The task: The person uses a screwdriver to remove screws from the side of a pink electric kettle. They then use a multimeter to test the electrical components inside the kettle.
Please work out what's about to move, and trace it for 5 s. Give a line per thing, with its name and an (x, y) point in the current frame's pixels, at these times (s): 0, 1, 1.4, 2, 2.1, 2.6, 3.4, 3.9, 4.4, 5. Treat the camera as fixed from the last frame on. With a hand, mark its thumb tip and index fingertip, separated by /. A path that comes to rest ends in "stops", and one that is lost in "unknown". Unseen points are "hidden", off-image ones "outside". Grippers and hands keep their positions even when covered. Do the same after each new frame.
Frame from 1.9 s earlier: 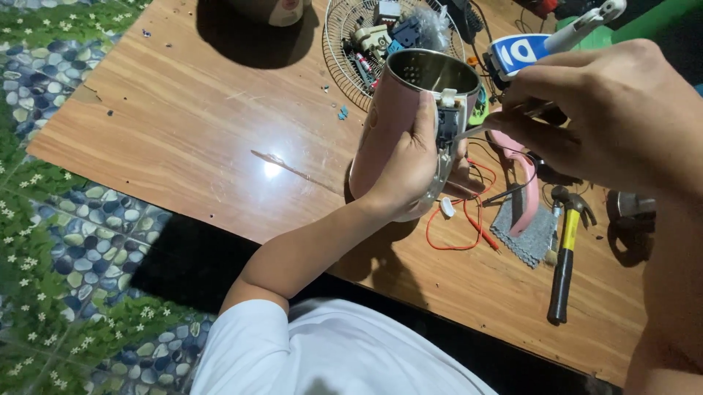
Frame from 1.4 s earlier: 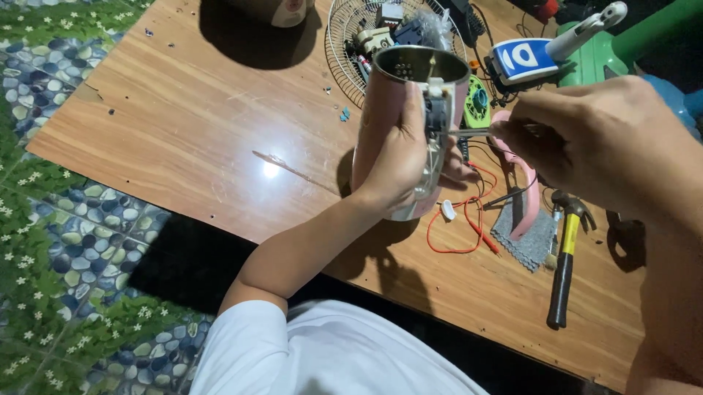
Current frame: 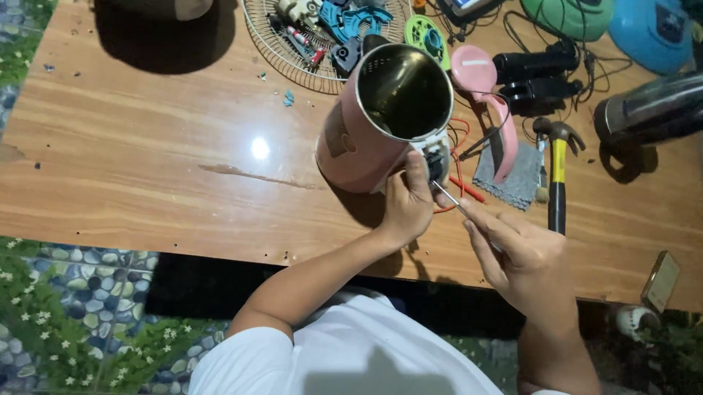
clear-handled screwdriver: (475, 216) (473, 201) (479, 191) (473, 204) (467, 214) (448, 224) (459, 221) (479, 198) (486, 191) (440, 229)
right hand: (473, 224)/(467, 203) (499, 209)/(461, 186) (506, 201)/(460, 180) (486, 218)/(460, 189) (477, 229)/(456, 196) (455, 248)/(449, 205) (469, 242)/(451, 201) (509, 203)/(450, 177) (515, 200)/(454, 177) (437, 244)/(433, 204)

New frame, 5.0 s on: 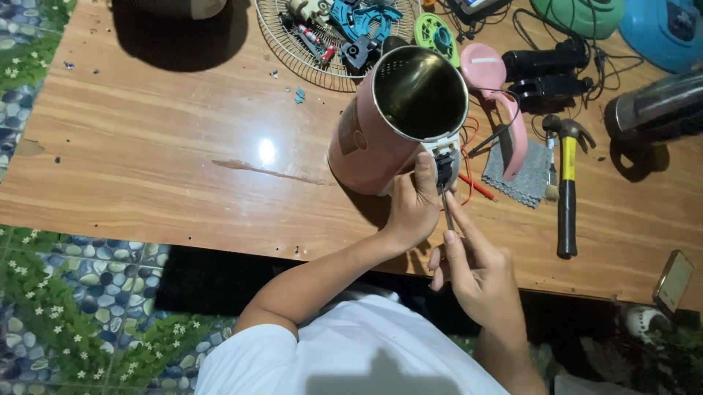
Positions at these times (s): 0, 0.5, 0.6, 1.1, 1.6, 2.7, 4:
clear-handled screwdriver: (450, 225) (458, 220) (462, 217) (473, 218) hidden (495, 206) (486, 212)
left hand: (425, 159)/(450, 182) (451, 152)/(470, 201) (447, 159)/(482, 196) (440, 154)/(458, 201) (428, 155)/(450, 187) (419, 153)/(448, 177) (418, 160)/(451, 185)
right hand: (447, 240)/(444, 199) (461, 232)/(458, 187) (463, 231)/(462, 183) (473, 229)/(455, 186) (512, 221)/(461, 176) (506, 217)/(491, 195) (500, 235)/(497, 222)

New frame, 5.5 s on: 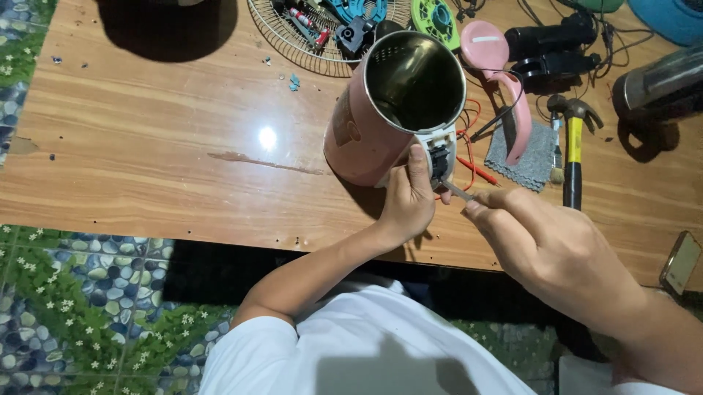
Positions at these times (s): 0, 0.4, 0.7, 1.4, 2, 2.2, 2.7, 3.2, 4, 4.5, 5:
clear-handled screwdriver: (481, 203) (479, 202) (479, 204) (484, 200) (484, 200) (483, 199) (482, 198) (486, 195) (491, 197) (491, 202) (496, 202)
right hand: (478, 220)/(481, 208) (482, 208)/(491, 206) (488, 226)/(490, 203) (508, 221)/(491, 198) (509, 225)/(490, 199) (514, 221)/(491, 197) (499, 221)/(483, 187) (512, 213)/(481, 176) (516, 214)/(500, 197) (517, 228)/(499, 207) (500, 211)/(504, 191)

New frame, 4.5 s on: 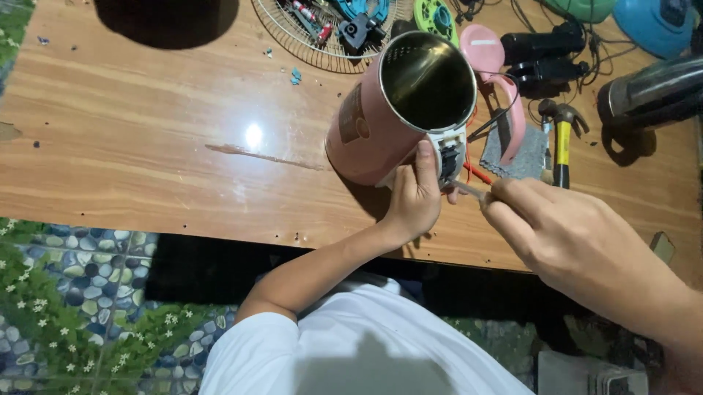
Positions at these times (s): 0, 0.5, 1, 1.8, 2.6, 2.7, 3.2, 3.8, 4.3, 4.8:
clear-handled screwdriver: (491, 200) (496, 200) (491, 195) (493, 197) (496, 198) (494, 196) (498, 193) (494, 197) (495, 191) (595, 195)
right hand: (515, 225)/(499, 204) (499, 209)/(504, 189) (499, 210)/(498, 190) (497, 215)/(499, 200) (511, 216)/(506, 198) (519, 221)/(501, 199) (500, 210)/(506, 194) (491, 213)/(501, 197) (502, 201)/(501, 187) (588, 186)/(579, 189)

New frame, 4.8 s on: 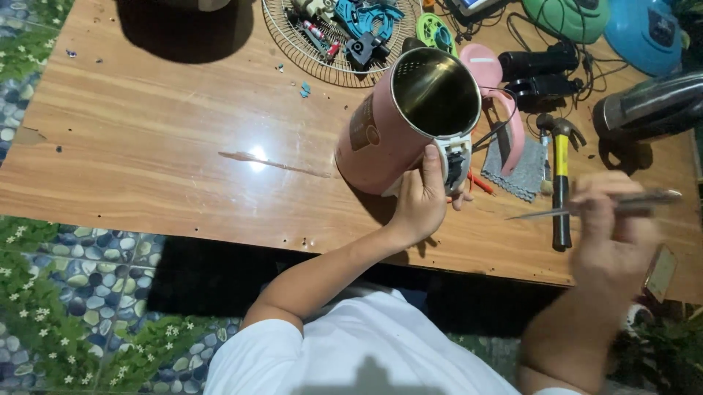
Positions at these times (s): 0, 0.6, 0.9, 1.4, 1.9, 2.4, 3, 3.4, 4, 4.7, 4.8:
clear-handled screwdriver: (595, 206) (465, 204) (466, 208) (508, 205) (529, 226) (505, 219) (518, 230) (506, 223) (503, 213) stops
left hand: (434, 149)/(464, 183) (427, 144)/(445, 201) (424, 147)/(446, 202) (418, 139)/(457, 196) (416, 145)/(452, 178) (420, 147)/(452, 162) (420, 148)/(454, 170) (420, 146)/(451, 165) (425, 147)/(457, 164) stops
right hand: (589, 197)/(580, 200) (446, 187)/(450, 163) (444, 190)/(451, 167) (488, 193)/(478, 162) (518, 220)/(556, 215) (489, 214)/(529, 221) (516, 220)/(542, 223) (497, 215)/(527, 222) (500, 203)/(527, 216) (492, 203)/(530, 207) (495, 201)/(532, 206)

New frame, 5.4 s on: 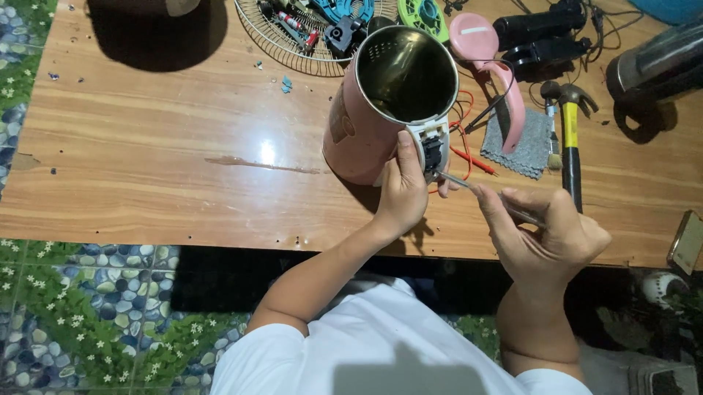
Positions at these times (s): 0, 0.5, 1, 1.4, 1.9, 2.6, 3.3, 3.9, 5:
clear-handled screwdriver: (495, 201) (495, 201) (495, 186) (493, 182) (477, 195) (495, 174) (457, 184) (461, 183) (471, 167)
left hand: (406, 135)/(444, 150) (404, 134)/(445, 150) (399, 119)/(443, 140) (398, 122)/(437, 142) (402, 130)/(444, 157) (399, 121)/(449, 175) (405, 124)/(445, 167) (405, 127)/(438, 175) (400, 129)/(437, 188)
right hand: (483, 185)/(516, 206) (482, 186)/(514, 204) (484, 164)/(513, 192) (475, 160)/(503, 187) (460, 188)/(483, 204) (475, 156)/(478, 131) (434, 154)/(426, 134) (433, 159)/(431, 136) (432, 162)/(438, 141)

